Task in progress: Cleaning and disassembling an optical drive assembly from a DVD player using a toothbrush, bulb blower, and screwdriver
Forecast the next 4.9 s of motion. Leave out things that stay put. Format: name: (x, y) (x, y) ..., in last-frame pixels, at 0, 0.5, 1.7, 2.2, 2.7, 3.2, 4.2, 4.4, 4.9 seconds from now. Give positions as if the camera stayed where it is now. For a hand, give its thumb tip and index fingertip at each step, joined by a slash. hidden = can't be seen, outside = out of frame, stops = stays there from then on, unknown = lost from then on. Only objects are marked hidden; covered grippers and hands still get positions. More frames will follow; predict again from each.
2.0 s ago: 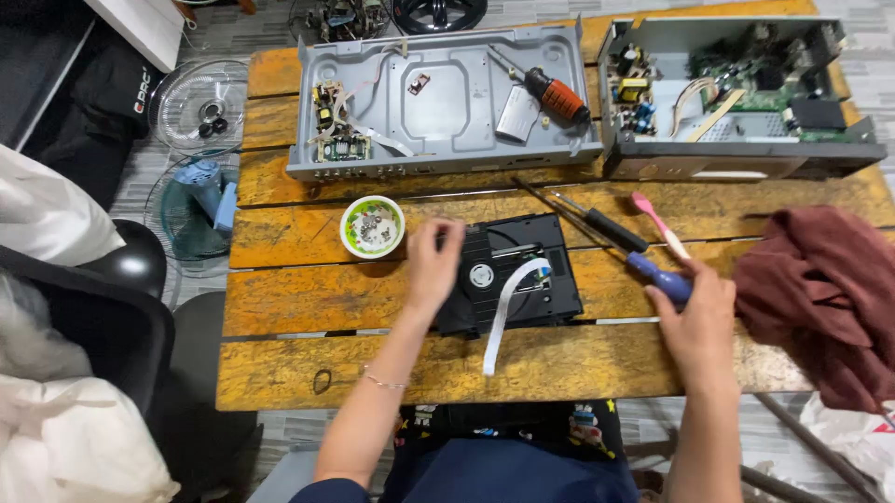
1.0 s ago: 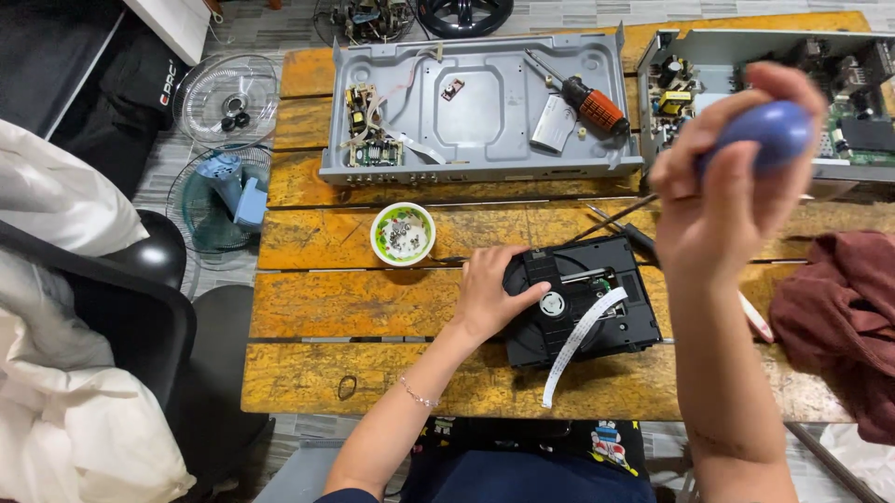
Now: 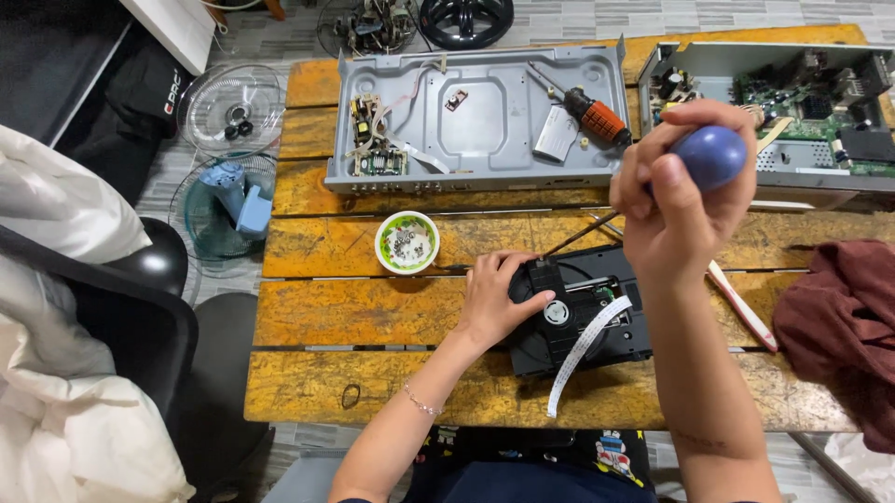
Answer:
blue-handled screwdriver: (696, 161) (664, 162) (583, 182) (591, 159) (610, 141) (631, 173) (600, 155) (607, 178) (581, 173)
left hand: (550, 294)/(538, 259) (551, 295)/(539, 259) (552, 296)/(538, 257) (554, 288)/(539, 256) (538, 273)/(538, 255) (543, 273)/(540, 255) (542, 266)/(540, 254) stops
right hand: (661, 160)/(675, 129) (634, 171)/(630, 143) (594, 173)/(553, 165) (583, 164)/(600, 132) (633, 150)/(622, 90) (686, 125)/(629, 98) (682, 118)/(582, 128) (585, 213)/(605, 135) (550, 188)/(591, 138)

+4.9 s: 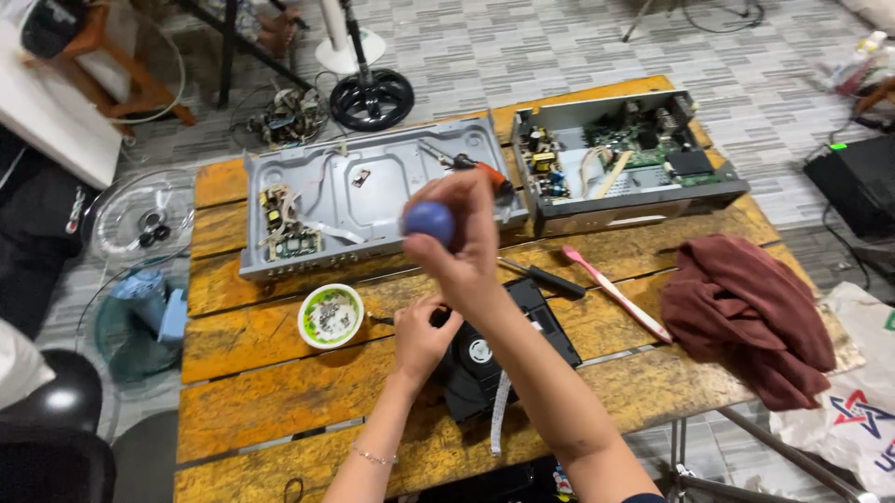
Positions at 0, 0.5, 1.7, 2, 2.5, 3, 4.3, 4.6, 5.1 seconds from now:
blue-handled screwdriver: (428, 225) (429, 240) (766, 415) (768, 429) (749, 427) (738, 419) (712, 438) (737, 482) (723, 421)
left hand: (458, 307)/(457, 304) (460, 303)/(460, 299) (465, 298)/(454, 302) (466, 295)/(453, 298) (469, 289)/(454, 296) (457, 301)/(448, 307) (452, 295)/(452, 304) (462, 306)/(451, 301) (462, 302)/(455, 307)
right hand: (403, 241)/(431, 196) (400, 270)/(418, 213) (850, 455)/(757, 390) (852, 464)/(757, 404) (822, 459)/(735, 405) (810, 456)/(730, 393) (785, 483)/(713, 413) outside/(735, 462) (780, 476)/(738, 397)

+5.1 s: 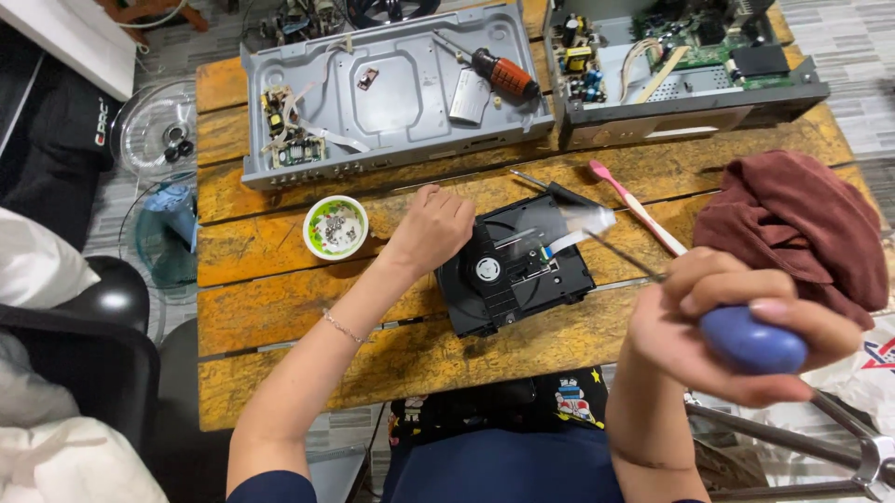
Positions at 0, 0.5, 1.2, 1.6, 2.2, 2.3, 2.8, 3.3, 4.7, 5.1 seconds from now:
blue-handled screwdriver: (744, 337) (843, 356) (725, 393) (713, 384) (702, 379) (701, 378) (702, 371) (667, 355) (509, 288) (521, 289)
black optical drive assembly with white ribbon cable: (512, 264) (500, 266) (500, 266) (500, 266) (500, 266) (500, 266) (500, 266) (505, 261) hidden (517, 238)
left hand: (472, 213)/(464, 218) (373, 212)/(368, 226) (332, 240)/(338, 232) (335, 241)/(340, 234) (336, 246)/(341, 234) (336, 247)/(341, 233) (395, 262)/(396, 261) (513, 324)/(506, 296) unknown
right hand: (802, 397)/(769, 312) outside/(854, 359) (806, 447)/(731, 373) (792, 433)/(719, 360) (782, 425)/(704, 357) (781, 423)/(703, 357) (784, 412)/(700, 346) (750, 375)/(653, 333) (542, 270)/(465, 291) (524, 317)/(487, 264)

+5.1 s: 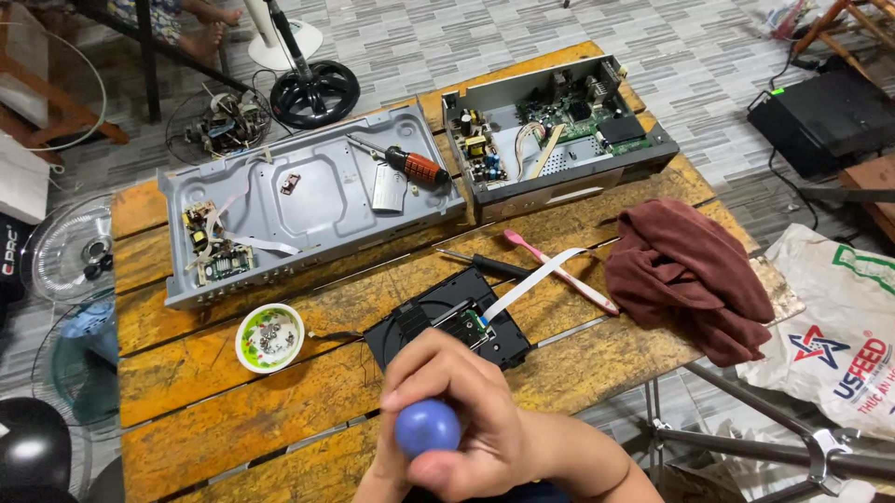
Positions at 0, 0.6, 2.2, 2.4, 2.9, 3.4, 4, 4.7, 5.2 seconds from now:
blue-handled screwdriver: (427, 429) (463, 458) (472, 444) (484, 494) (508, 478) (518, 468) (494, 456) (457, 477) (477, 460)
black optical drive assembly with white ribbon cable: (447, 330) (492, 369) (455, 340) (461, 346) (465, 353) (449, 359) (433, 365) (432, 364) (424, 365)
left hand: outside/(441, 471) (371, 457)/(422, 426) (441, 496)/(449, 473) (450, 418)/(454, 400) (449, 420)/(444, 415) (451, 420)/(453, 409) (453, 412)/(450, 406) (452, 415)/(447, 407) (456, 408)/(452, 411)
right hand: (428, 467)/(397, 403) (450, 502)/(421, 400) (497, 463)/(435, 402) outside/(469, 469) outside/(468, 441) (549, 477)/(471, 423) (501, 435)/(456, 412) outside/(450, 441) (497, 461)/(451, 422)

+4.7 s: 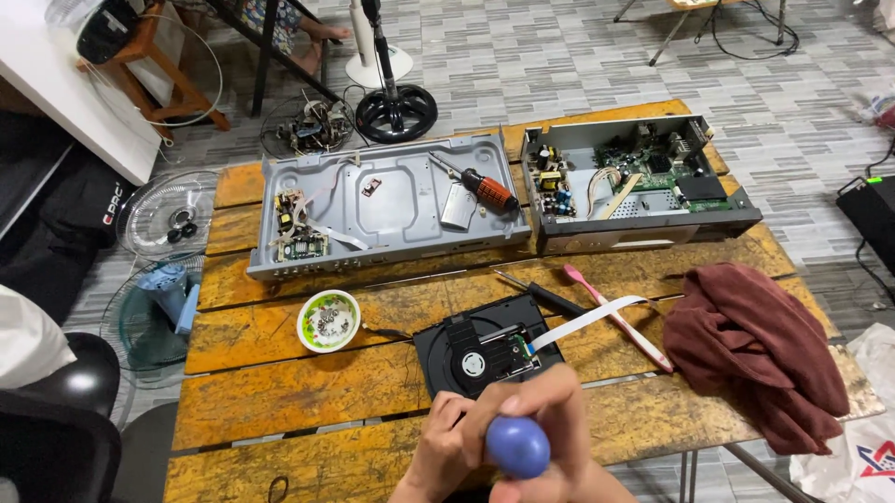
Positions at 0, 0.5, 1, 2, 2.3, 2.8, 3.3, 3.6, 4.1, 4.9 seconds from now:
blue-handled screwdriver: (516, 446) (534, 438) (537, 445) (543, 461) (519, 435) (526, 461) (540, 437) (498, 419) (516, 413) (530, 436)
left hand: (485, 424)/(482, 415) (490, 418)/(486, 420) (501, 415)/(493, 413) (489, 425)/(486, 417) (497, 419)/(486, 415) (496, 419)/(486, 416) stops
right hand: (514, 500)/(512, 414) (555, 440)/(511, 402) (569, 435)/(558, 435) (586, 485)/(530, 435) (530, 465)/(503, 415) outside/(529, 435) (557, 438)/(541, 399) (528, 428)/(466, 398) (523, 434)/(484, 409) (546, 475)/(527, 402)

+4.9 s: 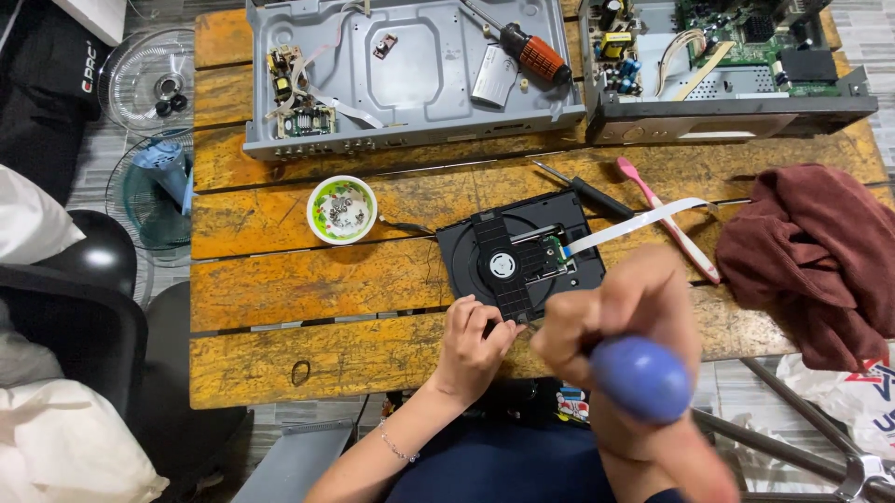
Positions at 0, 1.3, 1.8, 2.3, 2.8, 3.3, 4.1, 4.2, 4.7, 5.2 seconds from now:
blue-handled screwdriver: (638, 377) (607, 327) (635, 353) (665, 284) (768, 271) (742, 469) (707, 404) (702, 409) (728, 404) (775, 369)
left hand: (520, 322)/(506, 328) (519, 321)/(505, 328) (521, 322)/(506, 329) (523, 322)/(505, 332) (522, 323)/(504, 333) (522, 321)/(508, 327) (509, 340)/(530, 292) (505, 341)/(542, 297) (513, 340)/(532, 307) (556, 342)/(544, 293)
right hand: (688, 446)/(618, 327) (659, 328)/(575, 311) (649, 379)/(571, 328) (702, 301)/(629, 254) (834, 278)/(737, 270) outside/(691, 484) (738, 478)/(674, 386) (737, 484)/(666, 392) (788, 474)/(685, 392) (836, 420)/(739, 352)

